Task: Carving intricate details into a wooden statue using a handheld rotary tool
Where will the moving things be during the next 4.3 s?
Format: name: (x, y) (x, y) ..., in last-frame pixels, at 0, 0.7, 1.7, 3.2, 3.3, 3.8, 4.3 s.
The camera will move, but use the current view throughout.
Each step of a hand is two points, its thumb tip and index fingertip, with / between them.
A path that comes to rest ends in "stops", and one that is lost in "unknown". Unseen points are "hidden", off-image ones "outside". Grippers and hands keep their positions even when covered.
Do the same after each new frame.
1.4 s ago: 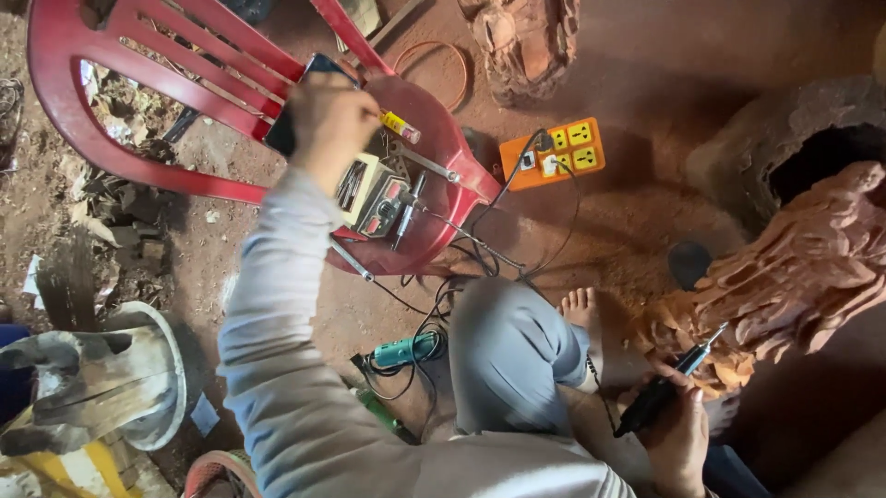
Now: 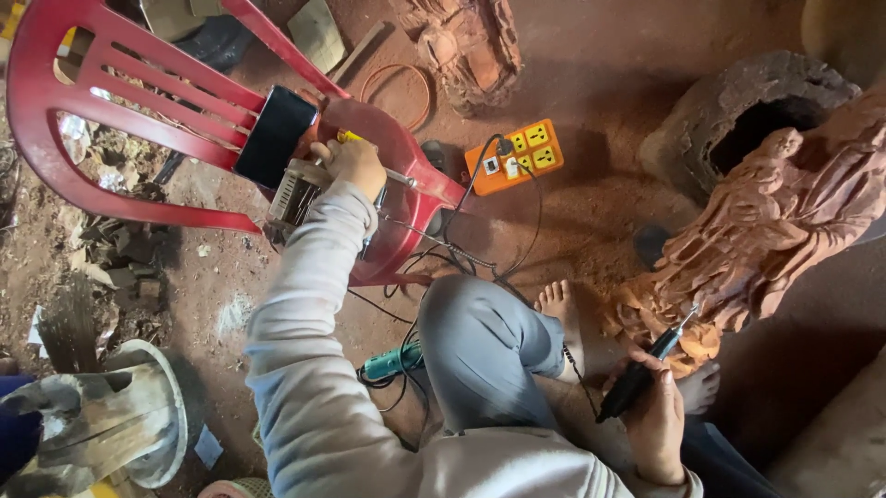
black handheld rotary tool: (640, 371) (632, 372) (640, 374) (666, 365) (609, 431) (562, 297) (565, 282)
left hand: (372, 150)/(363, 162) (352, 152)/(343, 155) (391, 141)/(395, 139) (625, 425)/(646, 407) (586, 452)/(603, 420) (597, 341)/(579, 336) (592, 315)/(574, 309)
right hand: (667, 370)/(634, 355) (639, 377)/(624, 357) (631, 381)/(624, 354) (822, 356)/(795, 350) outside (703, 336)/(695, 334) (585, 328)/(578, 322)

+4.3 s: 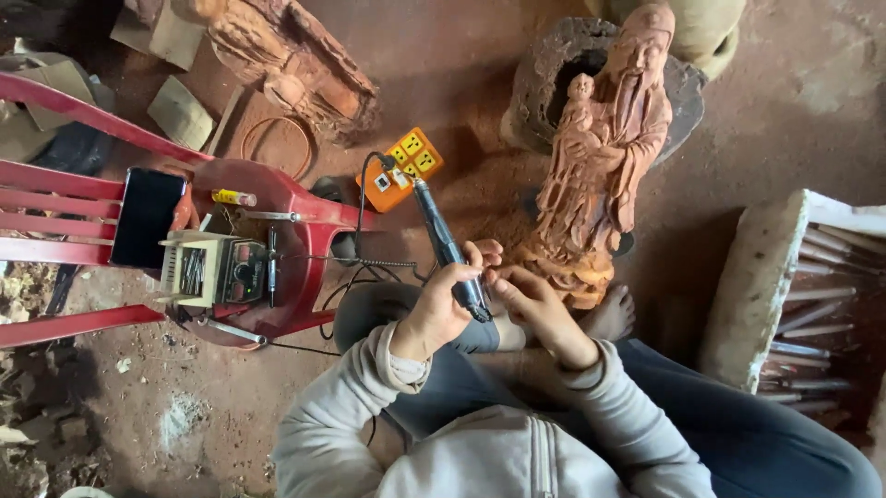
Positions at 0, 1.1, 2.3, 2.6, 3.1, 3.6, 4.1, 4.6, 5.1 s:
black handheld rotary tool: (447, 249) (490, 256) (484, 248) (489, 247) (521, 263) (511, 268) stops
small flat metal wrench: hidden (555, 249) (548, 272) (556, 267) (567, 259) (546, 269) (541, 277) (539, 277) (546, 264)
left hand: (477, 268)/(464, 269) (509, 278)/(501, 258) (493, 264)/(497, 255) (518, 249)/(507, 266) (542, 269)/(516, 284) (540, 276)/(514, 282) (536, 283)/(508, 285) (528, 284)/(501, 284) (532, 278)/(506, 283)
right hand: (496, 287)/(492, 285) (568, 265)/(557, 286) (540, 281)/(533, 266) (562, 260)/(560, 245) (579, 269)/(565, 269) (561, 274)/(550, 287) (556, 282)/(546, 302) (553, 281)/(541, 295) (568, 275)/(545, 260)

